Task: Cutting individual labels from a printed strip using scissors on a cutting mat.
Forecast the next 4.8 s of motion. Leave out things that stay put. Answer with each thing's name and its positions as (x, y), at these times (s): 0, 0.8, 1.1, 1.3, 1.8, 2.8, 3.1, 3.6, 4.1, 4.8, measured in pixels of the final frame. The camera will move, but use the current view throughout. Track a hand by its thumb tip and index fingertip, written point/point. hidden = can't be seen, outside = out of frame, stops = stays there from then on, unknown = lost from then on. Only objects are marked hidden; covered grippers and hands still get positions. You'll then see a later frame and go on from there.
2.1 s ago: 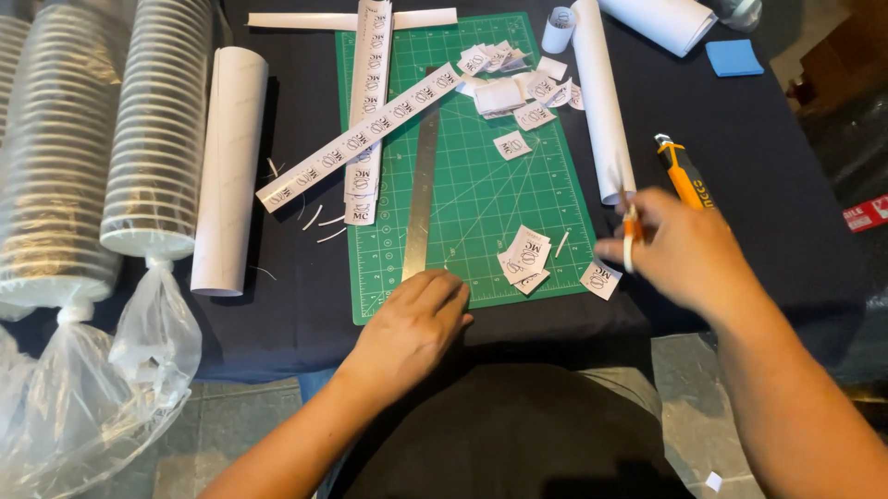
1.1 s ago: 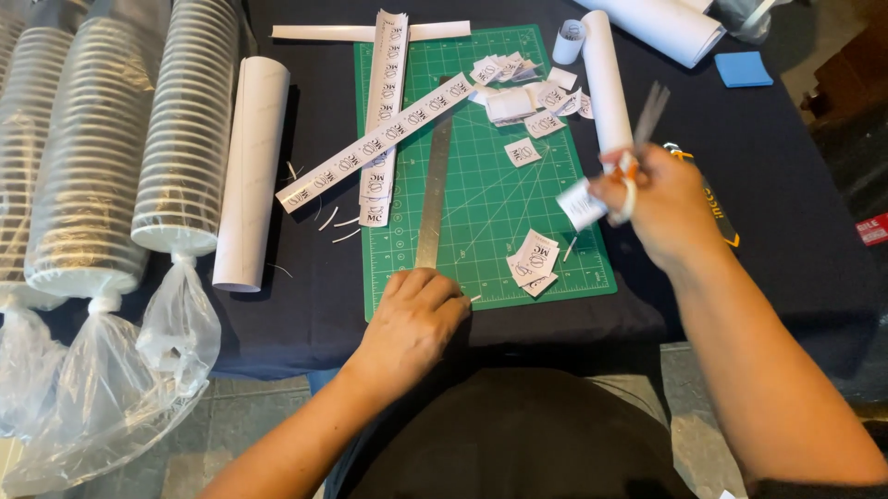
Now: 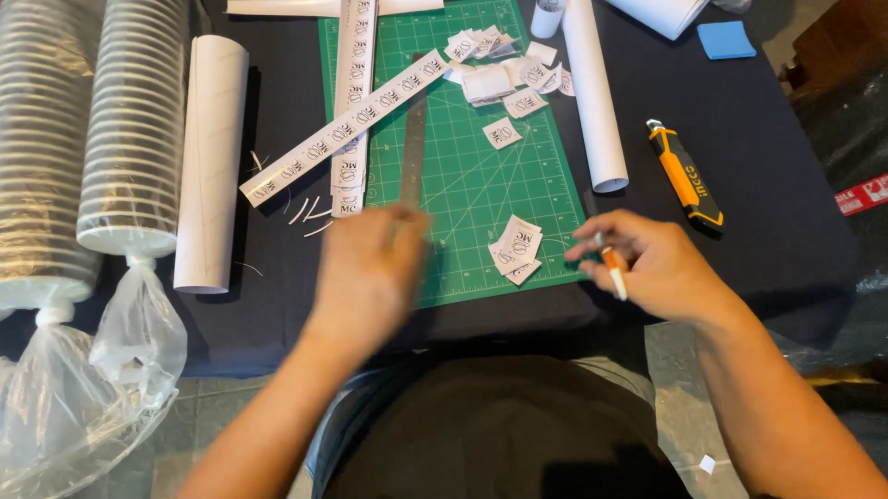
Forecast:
orange and white scissors: (609, 258) (668, 222) (663, 222) (663, 222) (663, 220) (655, 222) (658, 221) (654, 229) (632, 216) (584, 205)
printed label strip: (344, 128) (344, 128) (344, 128) (344, 128) (344, 128) (344, 128) (344, 128) (344, 128) (341, 126) (462, 146)
small bunch of cut labels: (515, 249) (515, 249) (515, 249) (515, 249) (515, 249) (515, 249) (523, 252) (528, 171) (520, 75) (520, 75)
thin white paper sliver: (554, 233) (554, 233) (554, 233) (554, 233) (576, 305) hidden hidden hidden hidden hidden
left hand: (414, 234)/(421, 229) (564, 327)/(549, 308) (558, 319)/(545, 313) (554, 300)/(543, 303) (566, 311)/(557, 320) (369, 218)/(358, 188) (537, 288)/(524, 207) (509, 184)/(504, 185) (427, 111)/(405, 79) (526, 177)/(518, 107)
right hand: (581, 271)/(575, 234) (613, 240)/(625, 213) (612, 241)/(623, 215) (612, 240)/(623, 214) (612, 240)/(622, 215) (610, 234)/(620, 215) (613, 233)/(622, 215) (602, 244)/(616, 218) (589, 233)/(618, 193) (558, 228)/(585, 199)

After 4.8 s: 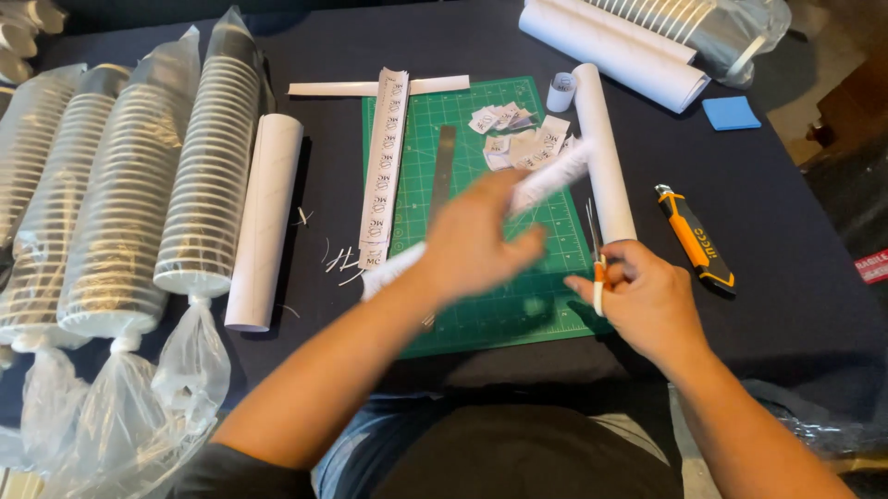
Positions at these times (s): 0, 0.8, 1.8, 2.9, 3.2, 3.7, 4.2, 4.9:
orange and white scissors: (598, 263) (589, 298) (544, 355) stops
printed label strip: (479, 219) (439, 280) (403, 319) (408, 323) (408, 324) (410, 326) stops
left hand: (540, 239)/(533, 178) (530, 260)/(508, 240) (466, 293)/(439, 313) (465, 298)/(439, 319) (465, 299)/(439, 319) (463, 299)/(439, 319) (463, 300)/(439, 320) (467, 308)/(441, 328)
right hand: (573, 284)/(599, 258) (587, 321)/(578, 299) (543, 387)/(525, 341) (540, 387)/(522, 345) stops

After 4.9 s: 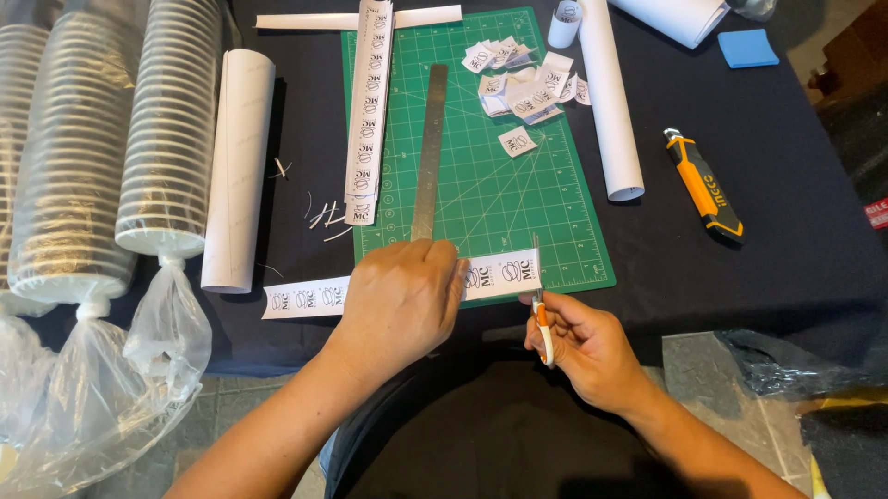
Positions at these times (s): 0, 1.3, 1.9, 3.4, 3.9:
printed label strip: (402, 287) (428, 276) (427, 278) (423, 279) (401, 280)
left hand: (463, 262)/(435, 283) (488, 254)/(462, 276) stops
right hand: (535, 339)/(523, 298) (523, 350)/(508, 312) (522, 350)/(507, 311) (516, 348)/(506, 310) (519, 339)/(511, 302)

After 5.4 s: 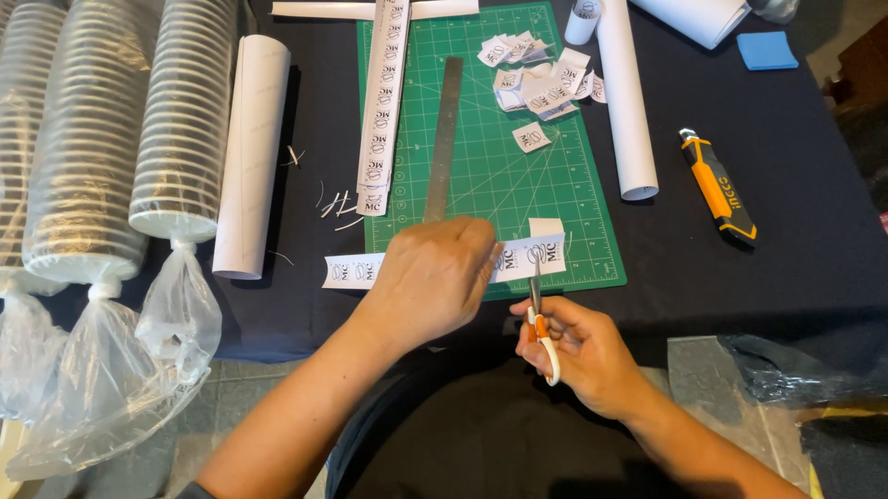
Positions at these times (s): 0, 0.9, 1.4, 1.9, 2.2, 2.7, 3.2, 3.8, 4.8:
orange and white scissors: (538, 316) (532, 314) (528, 312) (529, 311) (530, 310) (572, 252) (545, 319) (535, 315) (530, 312)
printed label strip: (445, 265) (446, 270) (446, 271) (444, 270) (426, 272) (442, 269) (451, 268) (455, 277) (454, 277)
right hand: (523, 351)/(513, 313) (515, 347)/(507, 309) (513, 347)/(507, 308) (515, 343)/(508, 310) (514, 340)/(509, 310) (540, 274)/(551, 241) (528, 351)/(519, 319) (522, 347)/(511, 314) (516, 342)/(509, 317)

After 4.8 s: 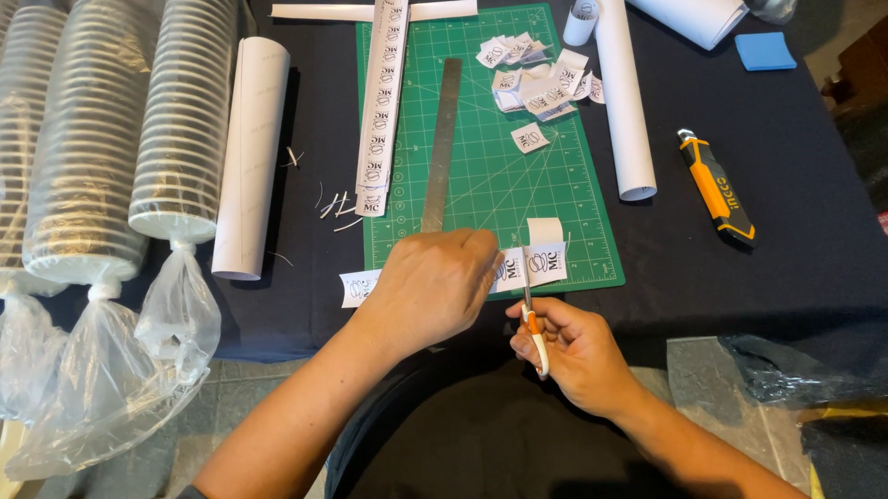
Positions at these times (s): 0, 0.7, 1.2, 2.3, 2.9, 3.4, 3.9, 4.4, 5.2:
orange and white scissors: (529, 312) (528, 309) (581, 249) (534, 311) (531, 309) (528, 310) (528, 310) (560, 282) (541, 312)
printed label strip: (452, 277) (432, 278) (454, 274) (466, 276) (466, 274) (465, 275) (447, 278) (449, 280) (477, 261)
left hand: (497, 258)/(475, 266) (496, 256)/(475, 264) (499, 257)/(482, 267) (492, 259)/(465, 268) (493, 259)/(466, 268) (493, 259)/(468, 267) (493, 259)/(466, 269) (486, 259)/(475, 274) (481, 245)/(454, 257)
right hand: (515, 342)/(508, 318) (514, 341)/(509, 316) (543, 268)/(558, 237) (516, 343)/(506, 306) (514, 342)/(507, 309) (513, 344)/(509, 311) (514, 343)/(509, 313) (539, 312)/(537, 285) (526, 343)/(512, 314)

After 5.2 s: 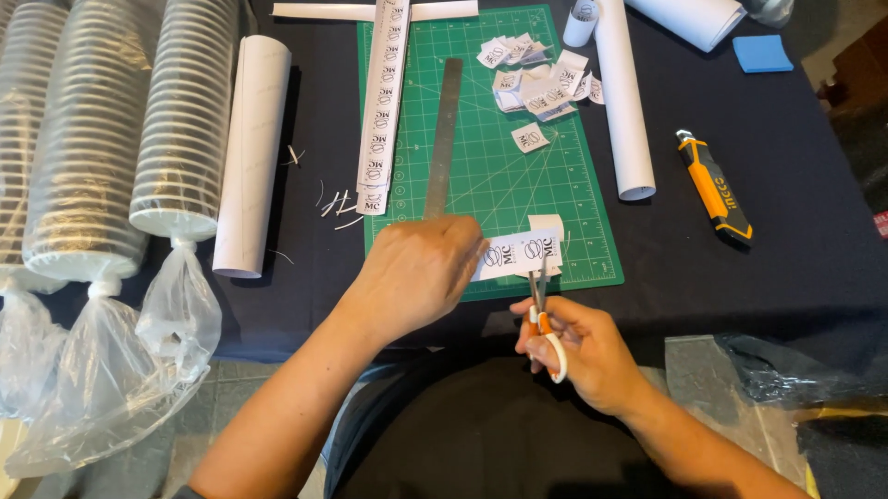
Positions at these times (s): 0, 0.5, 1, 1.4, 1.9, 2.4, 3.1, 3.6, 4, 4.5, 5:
orange and white scissors: (541, 312) (534, 310) (534, 310) (533, 311) (530, 309) (528, 309) (561, 265) (548, 303) (524, 317) stops
printed label strip: (479, 261) (488, 272) (488, 272) (487, 272) (488, 270) (469, 273) (489, 280) (483, 259) (498, 272) stops
left hand: (483, 245)/(456, 257) (491, 258)/(466, 266) (490, 257)/(465, 266) (491, 258)/(466, 266) (491, 256)/(464, 266) (489, 256)/(464, 265) (493, 263)/(483, 274) (473, 240)/(456, 262) (492, 258)/(473, 268) stops
right hand: (527, 342)/(513, 313) (517, 341)/(507, 312) (517, 341)/(507, 312) (517, 341)/(508, 313) (515, 343)/(507, 313) (516, 339)/(509, 316) (530, 290)/(537, 257) (535, 331)/(523, 307) (511, 349)/(500, 323) stops

